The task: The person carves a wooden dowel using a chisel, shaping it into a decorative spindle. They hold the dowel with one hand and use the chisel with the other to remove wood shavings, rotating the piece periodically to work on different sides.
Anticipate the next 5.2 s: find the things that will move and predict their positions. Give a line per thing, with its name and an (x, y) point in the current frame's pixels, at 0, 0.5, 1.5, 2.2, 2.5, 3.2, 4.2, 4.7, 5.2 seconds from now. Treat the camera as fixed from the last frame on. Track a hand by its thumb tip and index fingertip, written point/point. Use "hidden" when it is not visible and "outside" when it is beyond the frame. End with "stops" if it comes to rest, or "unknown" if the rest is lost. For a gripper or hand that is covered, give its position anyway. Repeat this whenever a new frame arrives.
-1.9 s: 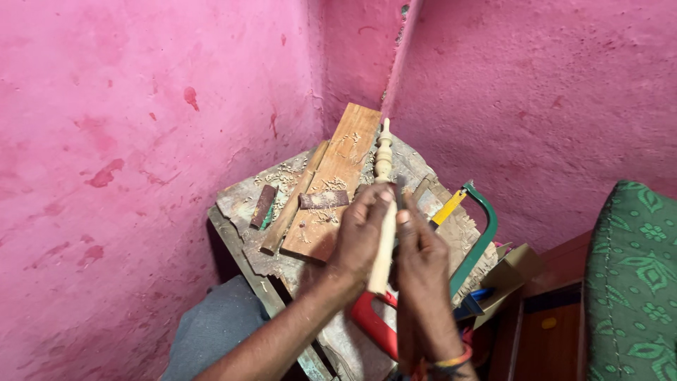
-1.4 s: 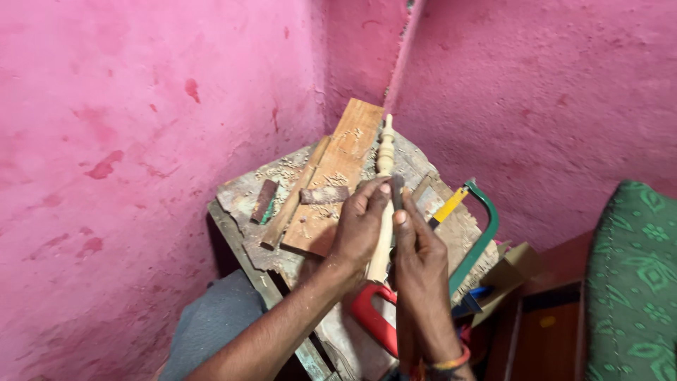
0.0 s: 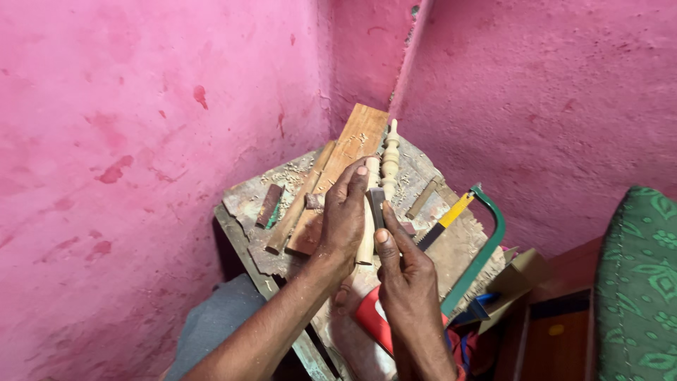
plain pale wooden dowel: (368, 215) (350, 189) (343, 193) (347, 199) (372, 216) (358, 205) (387, 221) (403, 230) (394, 215)
wooden-handled metal chisel: (383, 235) (367, 233) (357, 237) (364, 235) (411, 258) (378, 241) (429, 254) (432, 245) (430, 269)
left hand: (359, 167)/(372, 161) (339, 153)/(353, 148) (335, 154)/(349, 150) (335, 159)/(348, 154) (359, 175)/(376, 171) (359, 167)/(376, 166) (401, 211)/(402, 185) (402, 212)/(396, 189) (390, 185)/(397, 182)
right hand: (377, 236)/(385, 213) (365, 239)/(368, 213) (357, 243)/(362, 219) (363, 242)/(366, 220) (402, 210)/(409, 188) (381, 233)/(385, 212) (391, 225)/(433, 192) (399, 252)/(432, 196) (436, 231)/(424, 217)

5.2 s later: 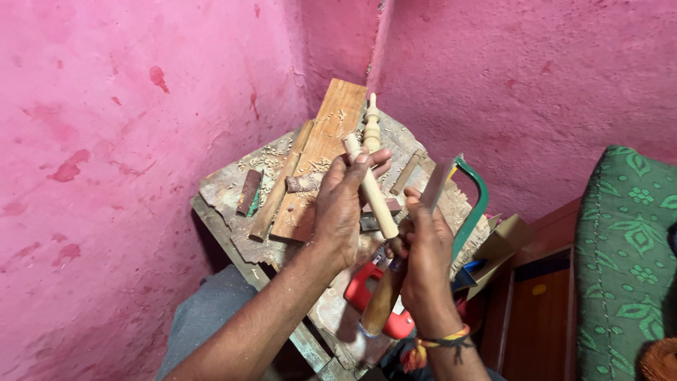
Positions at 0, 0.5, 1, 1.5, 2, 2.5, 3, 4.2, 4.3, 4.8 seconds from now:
plain pale wooden dowel: (371, 189) (410, 187) (422, 227) (380, 208) (328, 167) (310, 156) (322, 165) (336, 176) (338, 175) (356, 191)
wooden-handled metal chisel: (410, 241) (425, 247) (454, 242) (435, 241) (348, 209) (331, 219) (338, 215) (355, 209) (355, 205) (378, 243)
left hand: (364, 158)/(372, 155) (398, 174)/(406, 159) (419, 202)/(430, 219) (391, 173)/(407, 182) (322, 131)/(335, 120) (298, 114)/(310, 102) (314, 126)/(328, 115) (326, 133)/(342, 123) (325, 135)/(341, 126) (348, 156)/(360, 149)
right hand: (415, 202)/(402, 189) (460, 192)/(447, 203) (465, 200)/(468, 194) (473, 188)/(441, 200) (347, 220)/(353, 186) (329, 230)/(334, 200) (343, 218)/(349, 189) (359, 211)/(361, 189) (357, 212)/(360, 189) (370, 211)/(372, 187)

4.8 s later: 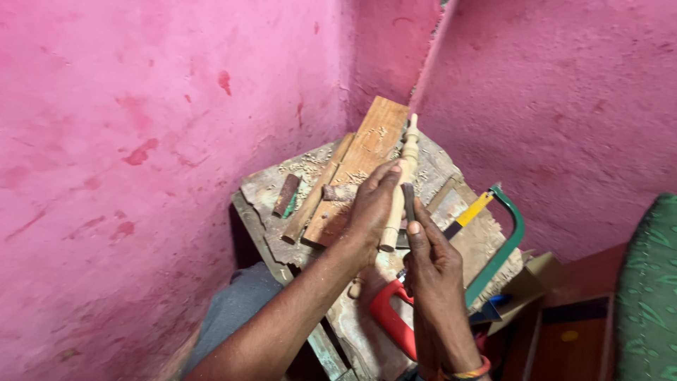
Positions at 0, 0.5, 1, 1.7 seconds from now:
plain pale wooden dowel: (397, 206) (384, 193) (389, 197) (383, 194)
wooden-handled metal chisel: (416, 259) (400, 268) (405, 269) (492, 279)
left hand: (394, 172)/(405, 167) (381, 161)/(388, 154) (386, 162)/(395, 156) (383, 164)/(393, 173)
right hand: (412, 228)/(415, 205) (397, 232)/(399, 204) (400, 231)/(402, 204) (526, 225)/(513, 231)

